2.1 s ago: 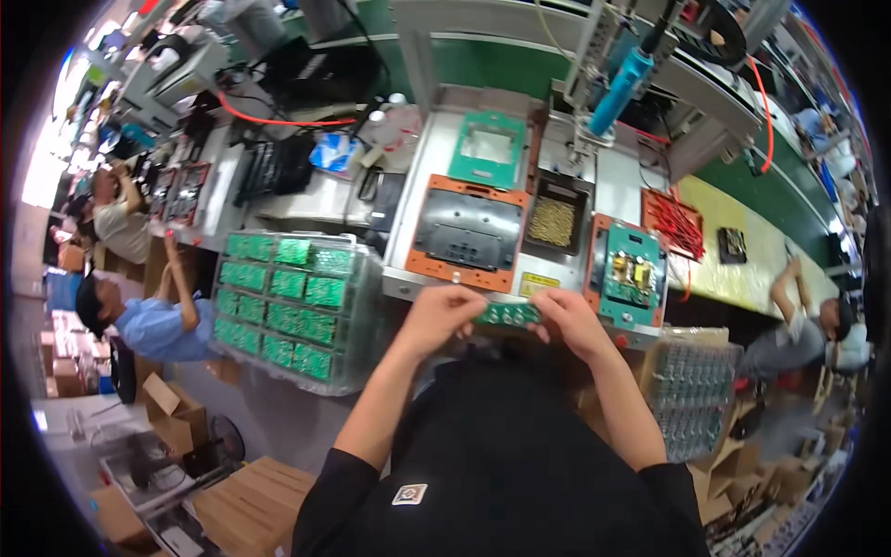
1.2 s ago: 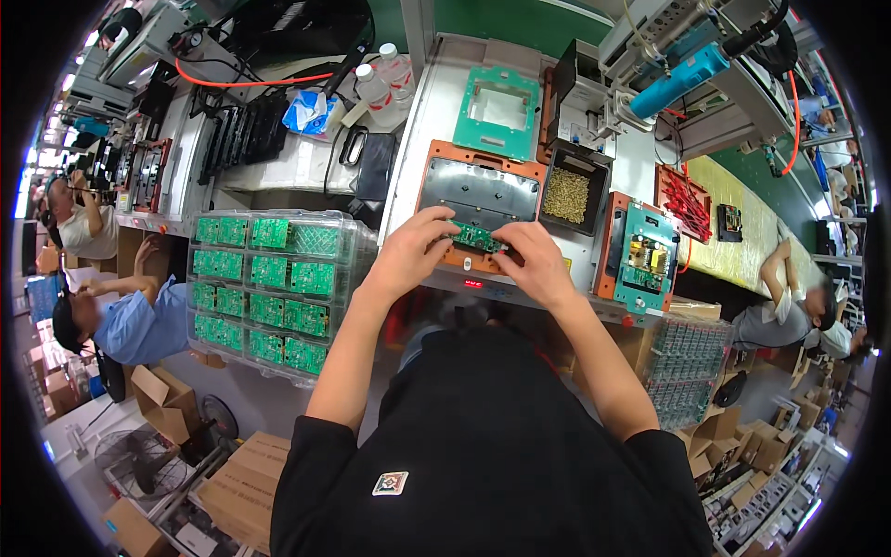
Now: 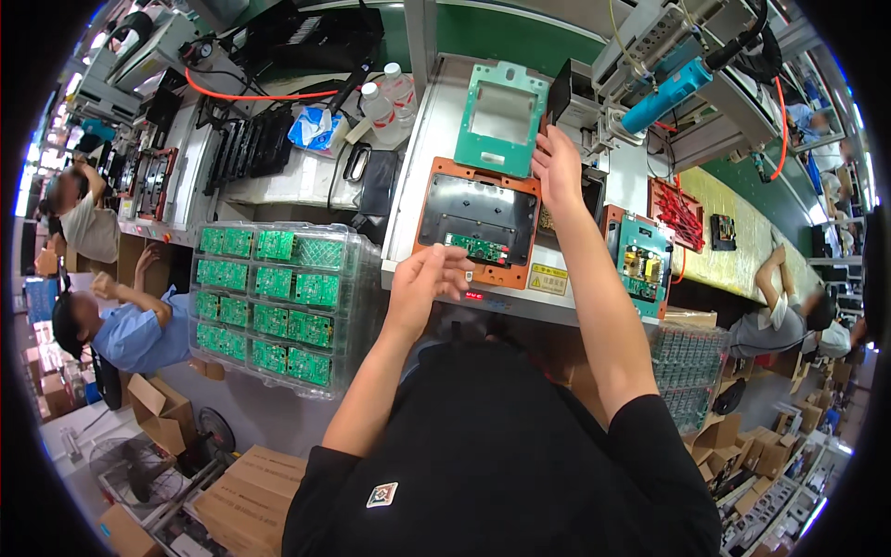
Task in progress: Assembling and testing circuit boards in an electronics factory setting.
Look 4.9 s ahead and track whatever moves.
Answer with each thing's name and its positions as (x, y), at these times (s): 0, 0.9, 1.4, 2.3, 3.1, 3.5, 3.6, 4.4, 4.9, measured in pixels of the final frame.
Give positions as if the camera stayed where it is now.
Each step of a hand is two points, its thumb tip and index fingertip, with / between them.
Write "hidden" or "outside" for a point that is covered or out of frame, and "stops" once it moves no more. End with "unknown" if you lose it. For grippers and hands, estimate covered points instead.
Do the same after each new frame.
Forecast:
green hinged fixture lid: (501, 118) (471, 216) (475, 192) (467, 214) stops
power board with yellow transformer: (276, 245) (276, 245) (276, 245) (292, 214) (307, 199) (481, 208) (487, 204) (468, 205) (464, 215)
left hand: (439, 249)/(461, 251) (445, 252)/(441, 269) (363, 221)/(352, 213) (320, 206)/(305, 205) (325, 232)/(317, 230) (454, 248)/(456, 241) (446, 252)/(449, 242) (437, 241)/(434, 220) (430, 240)/(430, 220)
right hand: (549, 129)/(539, 129) (469, 263)/(473, 254) (491, 240)/(496, 230) (508, 243)/(504, 238) (503, 292)/(498, 286) (509, 306)/(505, 299) (507, 307)/(503, 300) (475, 245)/(478, 220) (473, 244)/(474, 218)

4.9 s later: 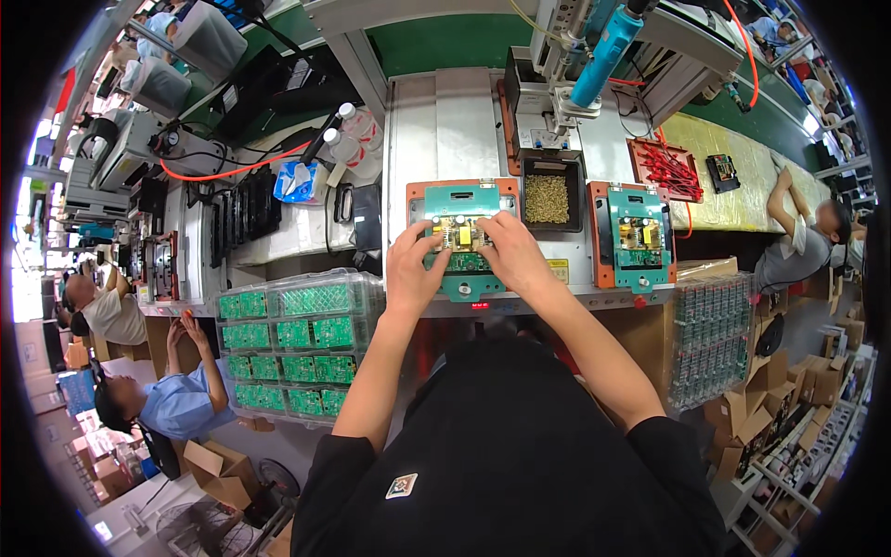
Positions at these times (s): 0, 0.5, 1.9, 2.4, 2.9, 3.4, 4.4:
power board with yellow transformer: (461, 234) (463, 149) stops
green hinged fixture lid: (638, 238) (638, 238) (638, 238) (638, 238) (626, 244) (620, 229) (596, 123)
left hand: (444, 255)/(439, 236) (391, 305)/(363, 274) (377, 255)/(366, 238) outside unknown
right hand: (486, 249)/(481, 224) (535, 293)/(531, 282) (603, 251)/(612, 256) (607, 246)/(616, 251) (584, 253)/(593, 258) (590, 249)/(602, 249) (606, 111)/(611, 86)

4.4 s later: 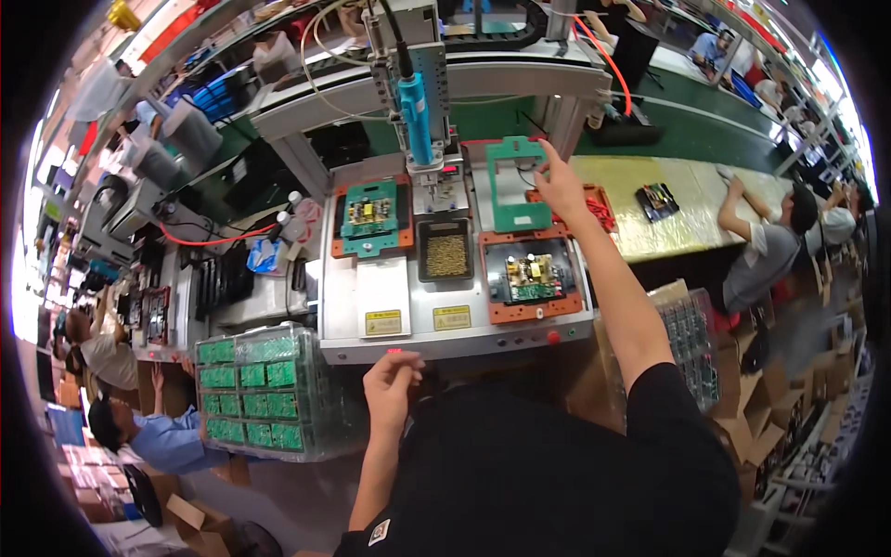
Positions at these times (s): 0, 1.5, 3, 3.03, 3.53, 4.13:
black panel with mounted circuit boards: (530, 272) (425, 364) (407, 338) (407, 337) (412, 340) (394, 350)
red and black wire lead: hidden (574, 202) (470, 328) (468, 328) (455, 341) (431, 360)
left hand: (410, 366)/(417, 357) (407, 393)/(402, 369) (376, 350)/(382, 329) (376, 351)/(381, 329) (380, 357)/(377, 330) (380, 381)/(374, 358)
right hand: (539, 173)/(540, 148) (575, 202)/(577, 199) (479, 324)/(470, 326) (476, 327)/(467, 329) (462, 338)/(456, 335) (434, 356)/(432, 360)

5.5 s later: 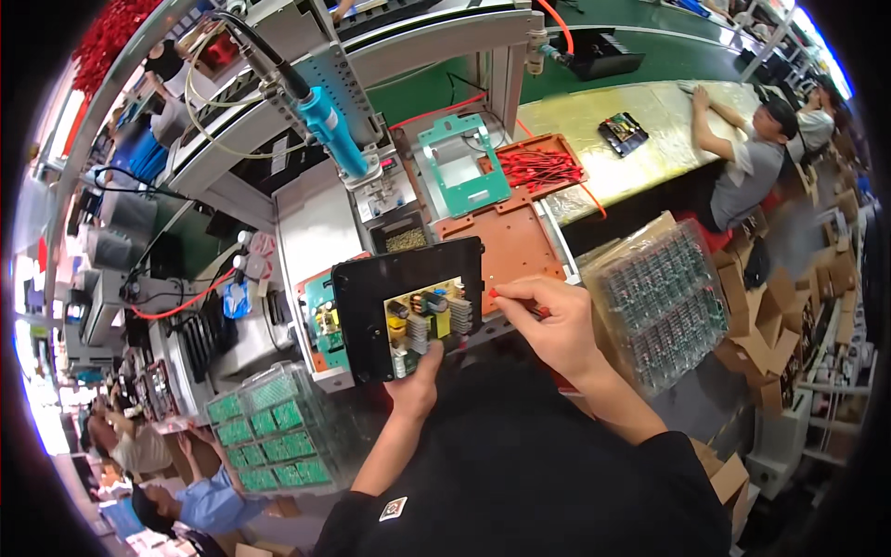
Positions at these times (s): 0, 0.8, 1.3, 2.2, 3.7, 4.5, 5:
black panel with mounted circuit boards: (411, 309) (393, 328) (396, 322) (402, 314) (660, 110) stops
red and black wire lead: (496, 294) (457, 310) (469, 308) (462, 305) hidden hidden hidden
left hand: (436, 346)/(401, 313) (435, 364)/(431, 336) (424, 361)/(423, 341) (433, 349)/(418, 322) (481, 340)/(482, 347) (304, 399)/(292, 396) (239, 361)/(222, 365)
right hand: (500, 303)/(499, 293) (469, 322)/(469, 311) (466, 314)/(466, 303) (469, 307)/(463, 301) (636, 159)/(626, 160) (558, 203)/(548, 205) (604, 244)/(599, 243)

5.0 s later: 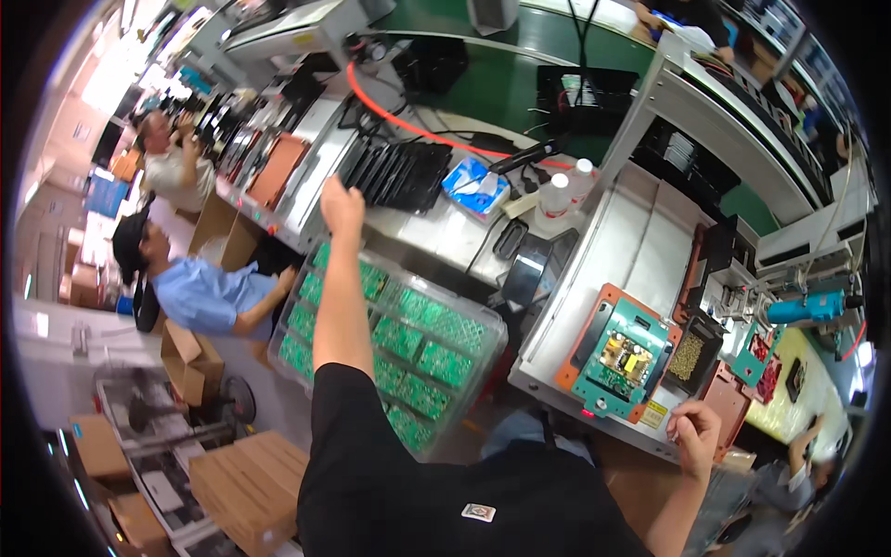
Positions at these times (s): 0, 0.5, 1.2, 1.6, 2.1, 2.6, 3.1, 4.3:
black plastic panel: hidden (261, 156) (654, 361) (668, 377) (669, 377) (701, 403) stops
narrow green circuit board: hidden hidden hidden (692, 503) (724, 514) (666, 478) (683, 416) (673, 413)
left hand: (351, 188)/(335, 175) (261, 165)/(256, 148) (596, 350)/(604, 340) (604, 367)/(611, 363) (622, 347)/(646, 340) (613, 434)/(619, 428) (626, 370)/(635, 362) (621, 366)/(617, 361)
right hand: (681, 419)/(676, 414) (583, 430)/(580, 420) (657, 508)/(659, 504) (682, 503)/(688, 500) (735, 513)/(739, 509) (646, 442)/(631, 441) (655, 388)/(661, 371) (652, 382)/(655, 377)

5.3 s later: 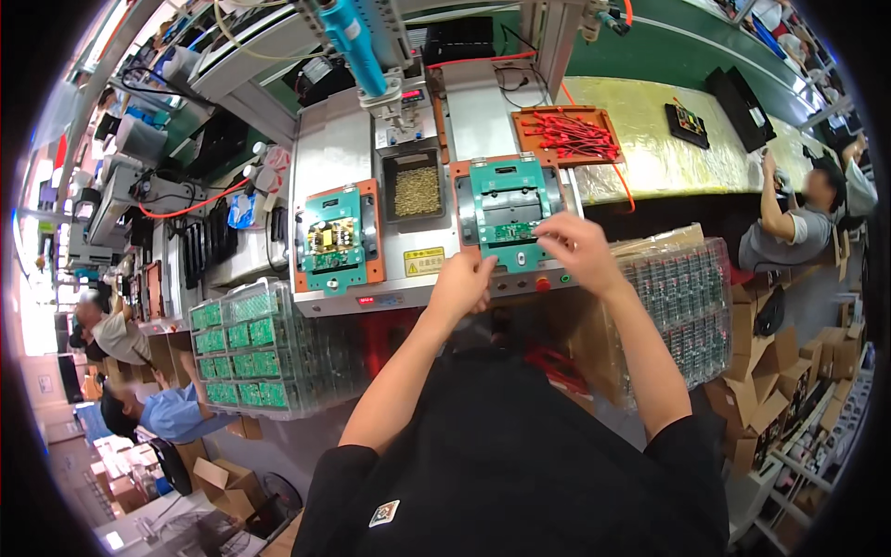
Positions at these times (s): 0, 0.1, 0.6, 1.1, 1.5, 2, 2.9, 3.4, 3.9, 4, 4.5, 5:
green hinged fixture lid: (333, 240) (333, 240) (333, 240) (333, 240) (333, 240) (333, 240) (333, 240) (333, 240) (334, 233) (335, 232) (343, 229) (340, 132)
green hinged fixture lid: (511, 212) (511, 216) (542, 197) (548, 182) (485, 193) stops
power board with yellow transformer: hidden hidden (219, 301) (219, 301) (243, 317) (219, 279) (494, 220) (507, 219) (557, 207) stops
left hand: (496, 259)/(488, 285) (497, 260)/(484, 289) (504, 266)/(500, 279) (259, 298)/(256, 294) (262, 316)/(241, 313) (211, 293)/(220, 277) (482, 239)/(472, 221) (480, 237)/(473, 219) (360, 292)/(351, 277) (366, 287)/(357, 273) (383, 286)/(371, 270) (333, 116)/(323, 100)
right hand: (545, 244)/(542, 234) (534, 266)/(529, 252) (572, 241)/(579, 238) (582, 225)/(579, 220) (483, 265)/(475, 257) (439, 293)/(435, 280) (514, 233)/(513, 210) (519, 276)/(525, 281) (519, 291)/(519, 307) (521, 290)/(521, 306) (519, 302)/(521, 314) (449, 248)/(448, 243)

